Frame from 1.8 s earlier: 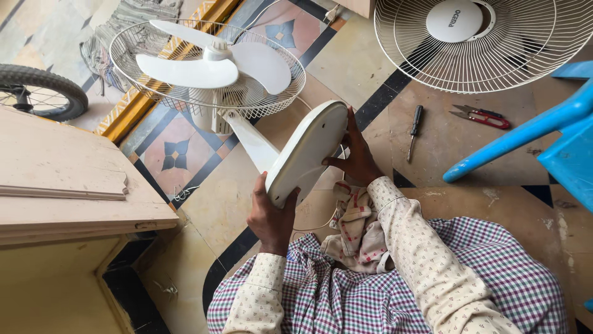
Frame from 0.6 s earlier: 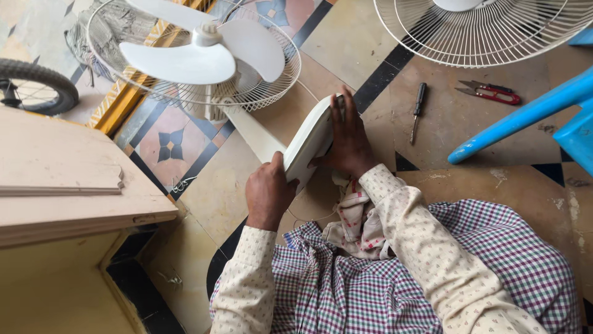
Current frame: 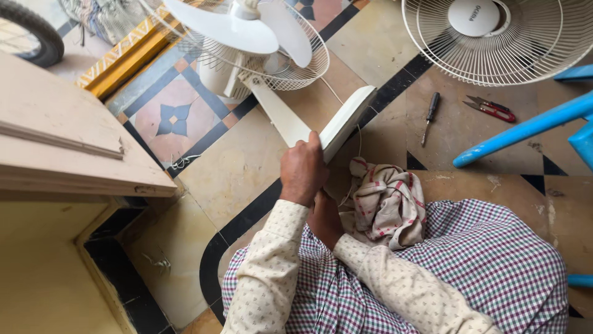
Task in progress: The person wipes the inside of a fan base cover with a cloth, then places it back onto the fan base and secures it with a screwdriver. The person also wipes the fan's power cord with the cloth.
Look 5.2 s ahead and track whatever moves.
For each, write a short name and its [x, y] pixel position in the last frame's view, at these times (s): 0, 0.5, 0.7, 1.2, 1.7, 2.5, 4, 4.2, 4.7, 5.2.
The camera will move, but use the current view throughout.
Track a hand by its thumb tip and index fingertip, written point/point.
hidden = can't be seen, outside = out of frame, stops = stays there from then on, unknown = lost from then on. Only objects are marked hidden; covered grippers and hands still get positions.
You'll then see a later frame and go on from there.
white table fan: [252, 82] [255, 85] [257, 84] [260, 84] [261, 84] [259, 91] [290, 76] [291, 76] [293, 76] [306, 75]
white oval fan base cover: [350, 125] [350, 127] [352, 126] [351, 124] [351, 130] [348, 142] [357, 126] stops
left hand: [317, 161]/[313, 148] [318, 163]/[313, 150] [318, 163]/[314, 151] [318, 163]/[313, 149] [322, 161]/[314, 147] [323, 174]/[312, 152] [329, 162]/[348, 119] [329, 161]/[347, 118] [330, 161]/[350, 122] [338, 147]/[349, 125]
right hand: [306, 200]/[308, 191] [304, 201]/[313, 193] [307, 196]/[318, 193] [303, 184]/[314, 181] [369, 205]/[380, 198] outside [369, 116]/[366, 106] [365, 113]/[367, 106] [365, 113]/[368, 102] [361, 116]/[368, 103]

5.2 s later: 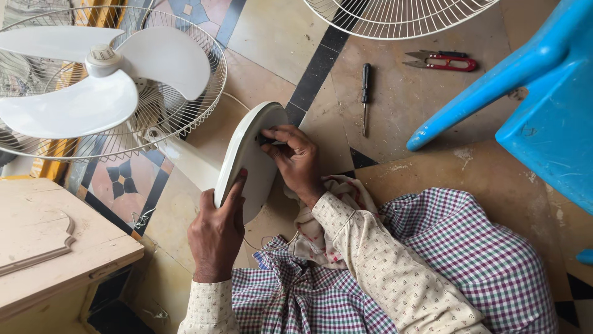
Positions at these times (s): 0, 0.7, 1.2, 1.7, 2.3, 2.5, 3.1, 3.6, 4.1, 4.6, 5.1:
white table fan: [162, 139] [153, 140] [150, 134] [153, 137] [148, 134] [144, 136] [142, 149] [144, 157] stops
white oval fan base cover: [257, 165] [253, 164] [262, 159] [263, 158] [266, 155] [264, 152] [263, 158] [266, 167] stops
black-handled screwdriver: [365, 98] [365, 98] [365, 98] [365, 98] [365, 98] [355, 105] [313, 134] [312, 141] [311, 141] [310, 141] [307, 145]
left hand: [242, 198]/[242, 172] [239, 198]/[235, 155] [256, 145]/[256, 115] [250, 147]/[259, 122] [250, 147]/[256, 125] [248, 147]/[252, 127] [252, 145]/[258, 124] [251, 145]/[257, 127] [256, 143]/[256, 134] stops
right hand: [265, 147]/[264, 131] [259, 144]/[263, 136] [269, 138]/[265, 135] [266, 138]/[265, 132] [275, 135]/[274, 129] [340, 92]/[356, 71] [326, 132]/[339, 126] [328, 140]/[337, 139] [327, 138]/[336, 138] [326, 139]/[335, 139] [316, 146]/[326, 144]

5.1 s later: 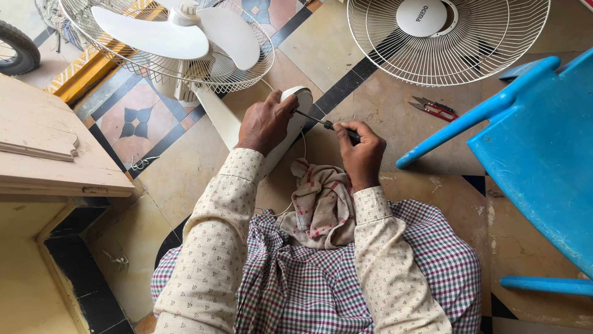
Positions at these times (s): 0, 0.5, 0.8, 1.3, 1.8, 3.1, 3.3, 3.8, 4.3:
right hand: [336, 126]/[343, 127] [322, 131]/[333, 129] [324, 124]/[333, 131] [323, 135]/[324, 123] [322, 136]/[323, 124] [320, 131]/[327, 127] [317, 133]/[323, 126] [315, 130]/[328, 126] [310, 129]/[324, 127]

